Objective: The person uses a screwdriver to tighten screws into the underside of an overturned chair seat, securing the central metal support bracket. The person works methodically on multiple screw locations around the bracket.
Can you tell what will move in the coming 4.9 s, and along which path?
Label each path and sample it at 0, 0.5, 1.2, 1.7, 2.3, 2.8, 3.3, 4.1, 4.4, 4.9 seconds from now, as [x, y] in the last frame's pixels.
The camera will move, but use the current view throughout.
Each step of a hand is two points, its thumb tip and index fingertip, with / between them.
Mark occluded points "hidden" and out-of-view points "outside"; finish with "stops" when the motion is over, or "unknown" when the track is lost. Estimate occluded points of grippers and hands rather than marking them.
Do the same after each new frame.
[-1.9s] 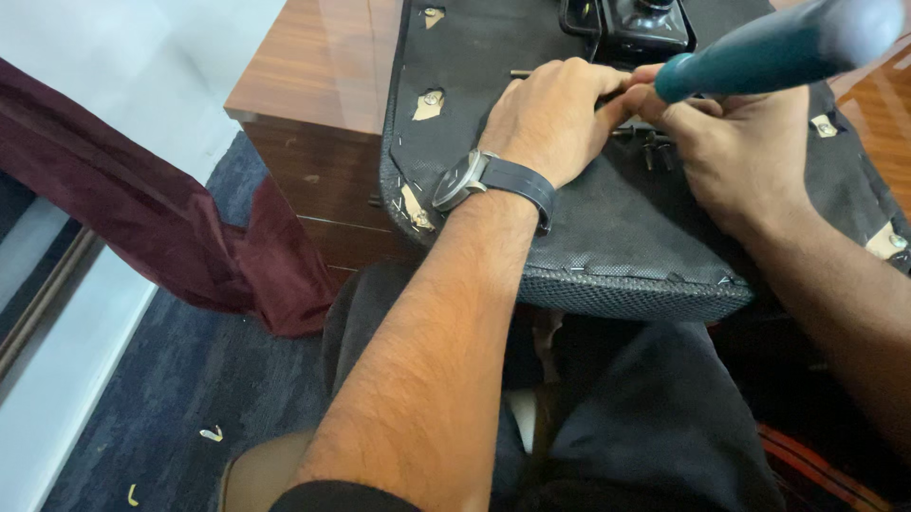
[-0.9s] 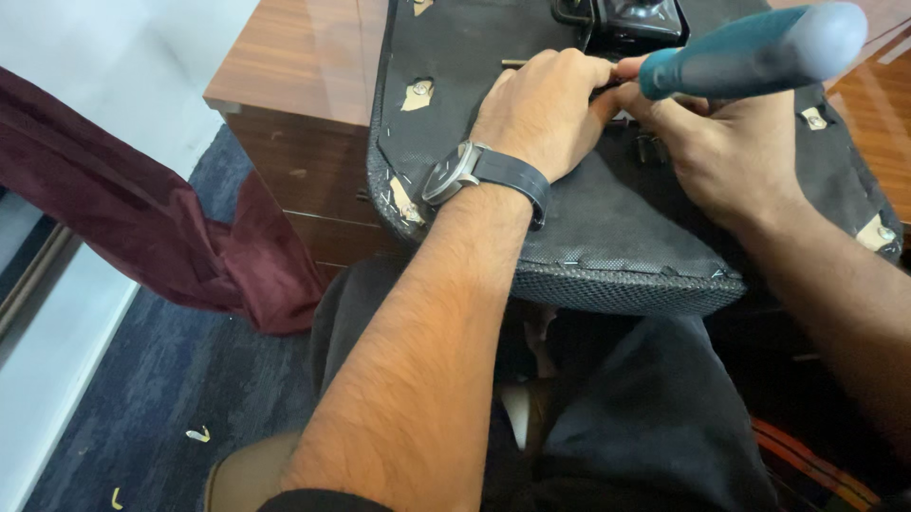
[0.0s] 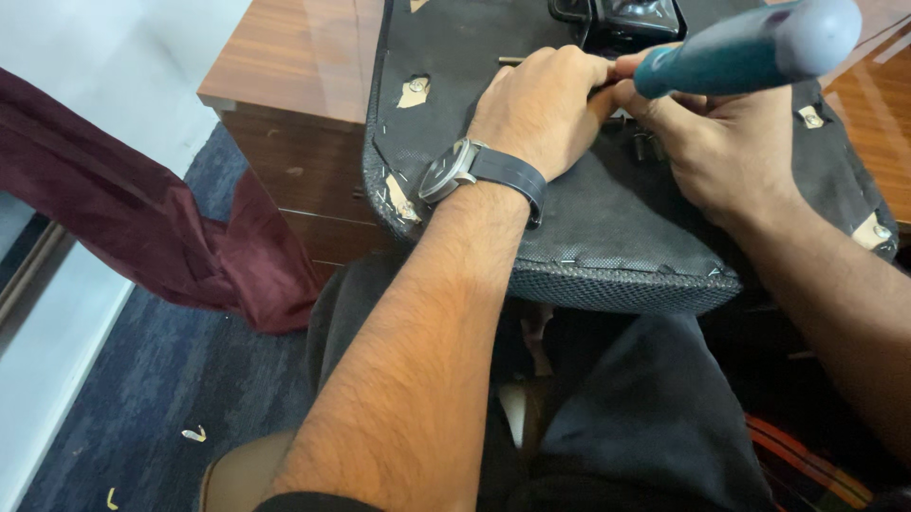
teal and grey screwdriver: [726, 57] [745, 65] [745, 63] [744, 97] [750, 55] [707, 47] [732, 65] [743, 82] [752, 74] [731, 56]
left hand: [613, 93]/[610, 80] [621, 86]/[612, 85] [608, 92]/[612, 83] [615, 93]/[609, 86] [613, 85]/[613, 85] [611, 84]/[612, 82] [620, 83]/[614, 76] [621, 89]/[613, 79] [632, 97]/[616, 83] [623, 90]/[618, 83]

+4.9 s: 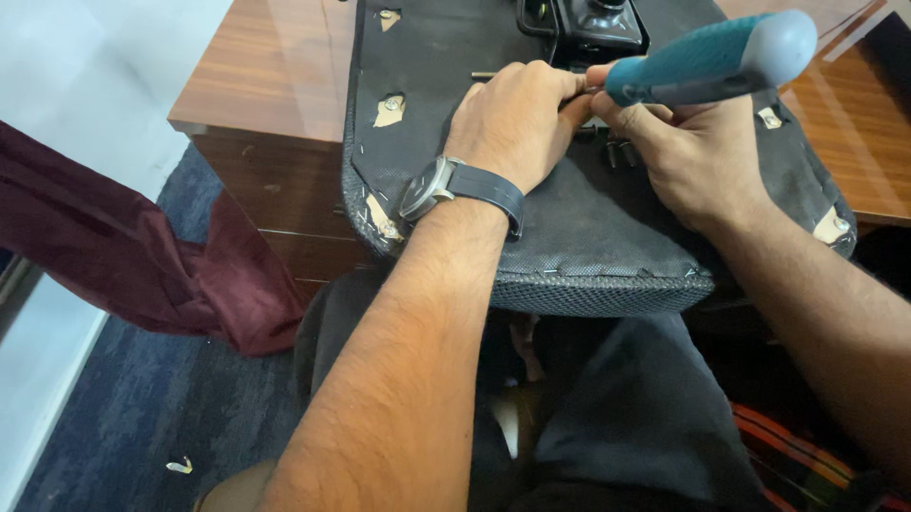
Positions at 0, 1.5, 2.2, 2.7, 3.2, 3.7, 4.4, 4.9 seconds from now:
teal and grey screwdriver: [692, 67] [699, 57] [698, 82] [702, 94] [730, 78] [705, 73] [686, 70] [716, 39]
right hand: [599, 102]/[595, 81] [597, 94]/[589, 80] [601, 104]/[602, 87] [598, 104]/[605, 85] [602, 104]/[606, 90] [599, 112]/[603, 76] [598, 104]/[596, 86] [614, 92]/[605, 80]

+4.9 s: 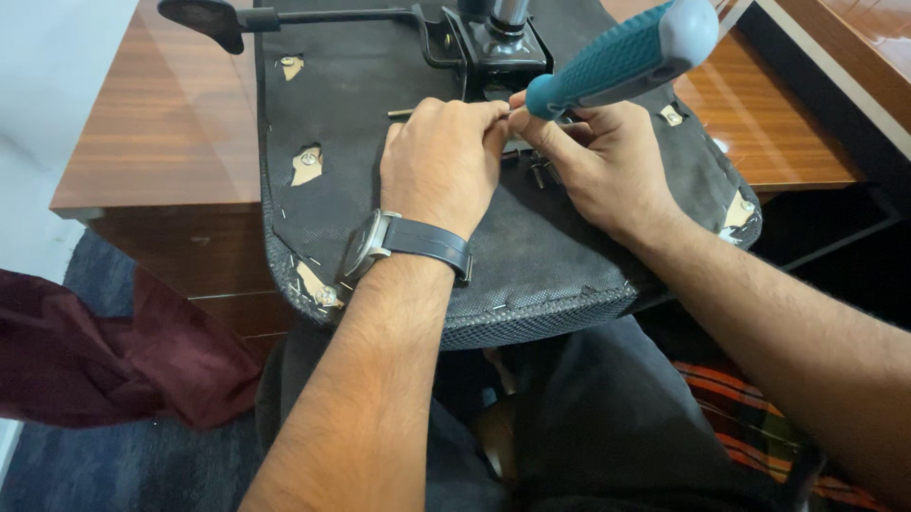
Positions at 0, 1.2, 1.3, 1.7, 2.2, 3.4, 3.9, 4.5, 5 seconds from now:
teal and grey screwdriver: [606, 67] [608, 78] [605, 81] [611, 99] [613, 103] [611, 90] stops

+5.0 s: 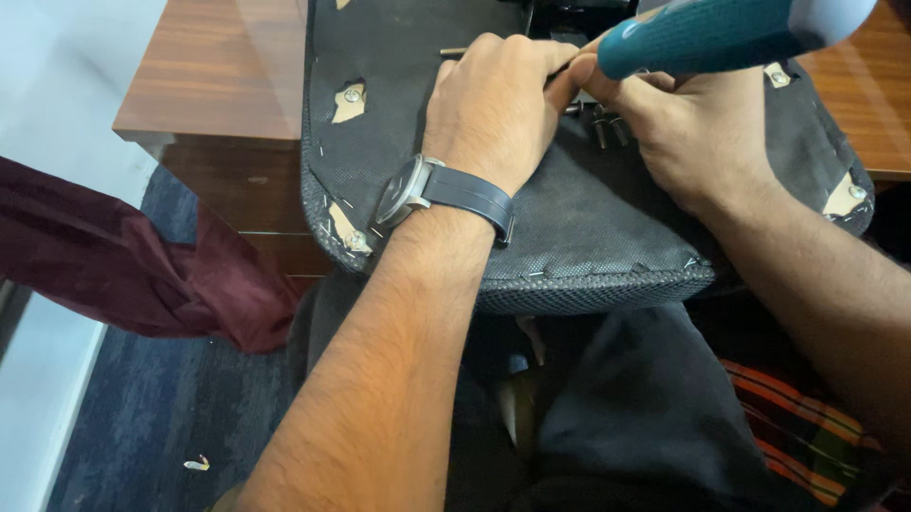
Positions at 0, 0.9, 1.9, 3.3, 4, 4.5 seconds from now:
teal and grey screwdriver: [709, 31] [709, 33] [630, 56] [677, 115] [683, 119] [686, 116]
left hand: [582, 75]/[579, 57] [579, 78]/[567, 77] [568, 75]/[582, 64] [595, 96]/[580, 59] [596, 100]/[594, 94] [599, 104]/[579, 77]
right hand: [582, 70]/[587, 63] [580, 67]/[580, 53] [570, 88]/[566, 56] [608, 136]/[641, 75] [663, 161]/[722, 61] [660, 135]/[722, 49]

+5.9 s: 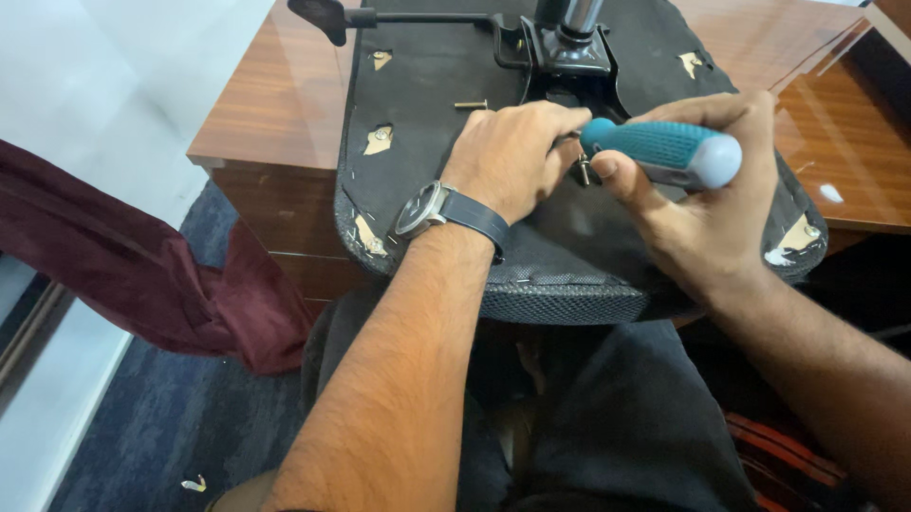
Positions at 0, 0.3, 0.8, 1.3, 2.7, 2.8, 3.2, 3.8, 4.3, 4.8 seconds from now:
teal and grey screwdriver: [651, 149] [643, 140] [644, 154] [648, 146] [646, 158] [636, 158] [625, 158] [634, 149] [607, 163] [646, 168]
left hand: [580, 141]/[591, 126] [568, 135]/[586, 131] [579, 132]/[593, 103] [578, 136]/[594, 121] [570, 142]/[589, 121] [570, 141]/[579, 133] [565, 138]/[574, 136] [574, 145]/[591, 124] [558, 153]/[582, 138] [575, 145]/[587, 113]
right hand: [596, 168]/[673, 105] [601, 176]/[650, 103] [581, 173]/[649, 107] [598, 193]/[624, 120] [580, 180]/[622, 109] [593, 182]/[603, 126] [581, 182]/[599, 127] [582, 189]/[600, 120] [570, 180]/[583, 122] [575, 177]/[608, 126]

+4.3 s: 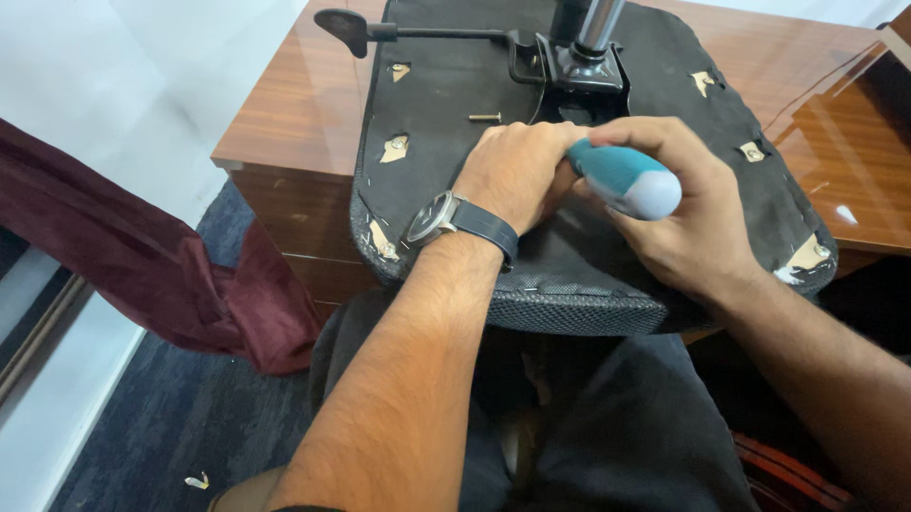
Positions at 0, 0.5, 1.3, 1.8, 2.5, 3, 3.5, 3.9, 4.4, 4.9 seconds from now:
teal and grey screwdriver: [616, 174] [655, 179] [647, 167] [634, 162] [642, 180] [627, 187] [639, 163] [649, 164] [647, 167] [655, 160]
left hand: [568, 163]/[592, 149] [585, 156]/[598, 125] [577, 153]/[590, 127] [569, 162]/[585, 147] [574, 161]/[590, 147] [565, 161]/[575, 152] [572, 154]/[586, 138] [582, 153]/[595, 131] [583, 151]/[601, 134] [585, 149]/[592, 133]
right hand: [580, 189]/[594, 133] [584, 186]/[618, 137] [582, 182]/[618, 131] [598, 200]/[606, 138] [577, 189]/[603, 135] [577, 205]/[579, 139] [588, 186]/[600, 137] [582, 180]/[609, 124] [581, 189]/[608, 125] [595, 182]/[612, 138]

